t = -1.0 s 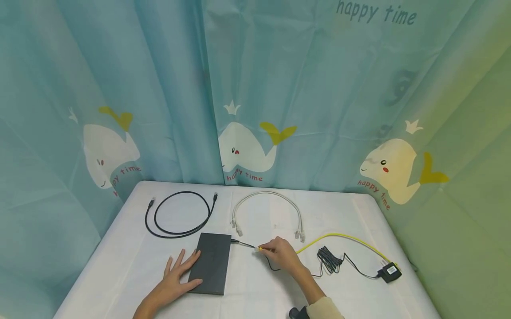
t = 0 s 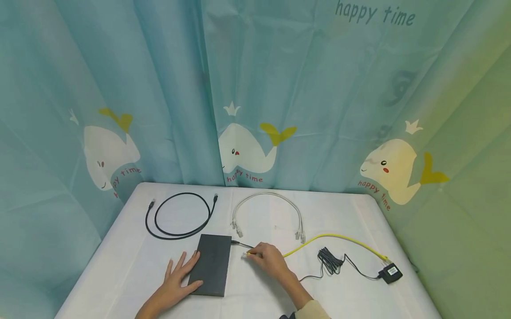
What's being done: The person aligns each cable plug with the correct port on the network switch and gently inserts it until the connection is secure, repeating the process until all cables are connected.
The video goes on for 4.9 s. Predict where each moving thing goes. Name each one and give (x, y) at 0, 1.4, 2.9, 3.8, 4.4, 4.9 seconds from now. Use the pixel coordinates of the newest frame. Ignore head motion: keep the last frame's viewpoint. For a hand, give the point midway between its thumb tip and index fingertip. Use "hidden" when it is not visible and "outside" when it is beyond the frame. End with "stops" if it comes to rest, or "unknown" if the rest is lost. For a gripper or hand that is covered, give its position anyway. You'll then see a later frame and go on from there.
yellow ethernet cable: (318, 237) (310, 235) (306, 236) (306, 237) (307, 242) (307, 243)
right hand: (247, 257) (237, 260) (231, 270) (232, 270) (231, 270) (235, 269)

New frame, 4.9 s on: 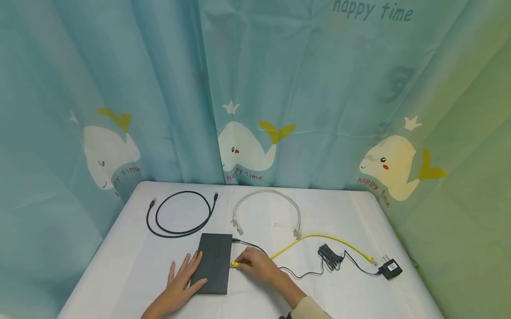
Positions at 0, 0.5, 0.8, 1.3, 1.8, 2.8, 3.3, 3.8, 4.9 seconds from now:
white ethernet cable: (267, 191) (267, 191) (267, 191) (267, 191) (268, 190) (269, 190) (266, 192) (271, 204) (283, 223)
right hand: (236, 266) (262, 252) (279, 243) (300, 228) (304, 227) (296, 219) (301, 212) (282, 226) (248, 271)

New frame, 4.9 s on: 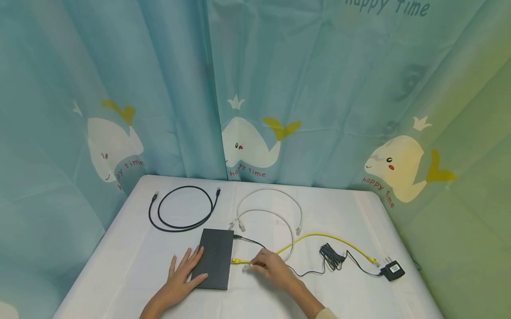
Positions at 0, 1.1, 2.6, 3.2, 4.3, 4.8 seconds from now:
white ethernet cable: (286, 222) (288, 234) stops
right hand: (249, 269) (234, 275) (231, 274) (239, 276) stops

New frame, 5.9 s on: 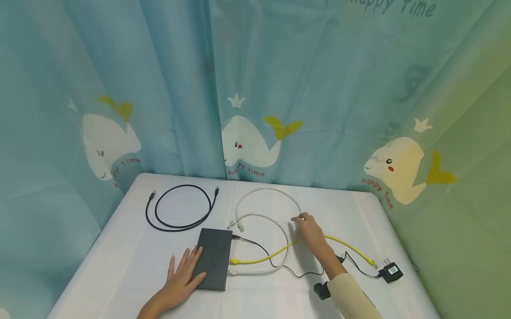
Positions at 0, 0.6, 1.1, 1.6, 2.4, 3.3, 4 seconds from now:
white ethernet cable: (271, 189) (275, 191) (291, 193) (290, 190) (287, 200) (283, 206) (283, 209)
right hand: (293, 226) (296, 233) (300, 230) (297, 224) (315, 209) (319, 215) (322, 216)

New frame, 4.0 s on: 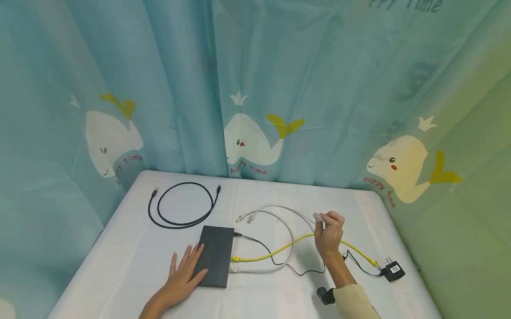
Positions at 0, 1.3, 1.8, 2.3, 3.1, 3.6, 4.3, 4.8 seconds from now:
white ethernet cable: (285, 207) (300, 226) (298, 229) stops
right hand: (324, 214) (253, 252) (239, 254) (237, 253) (236, 255) (235, 255) (234, 254) (234, 248)

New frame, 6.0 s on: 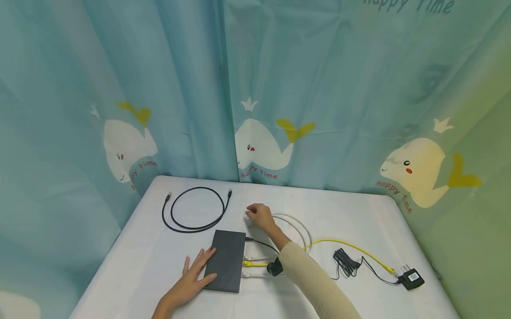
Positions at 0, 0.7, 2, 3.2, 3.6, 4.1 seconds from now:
black ethernet cable: (196, 209) (196, 209) (196, 209) (197, 208) (203, 207) (230, 207)
right hand: (246, 212) (242, 207) (231, 203) (234, 199) (245, 179) (260, 177)

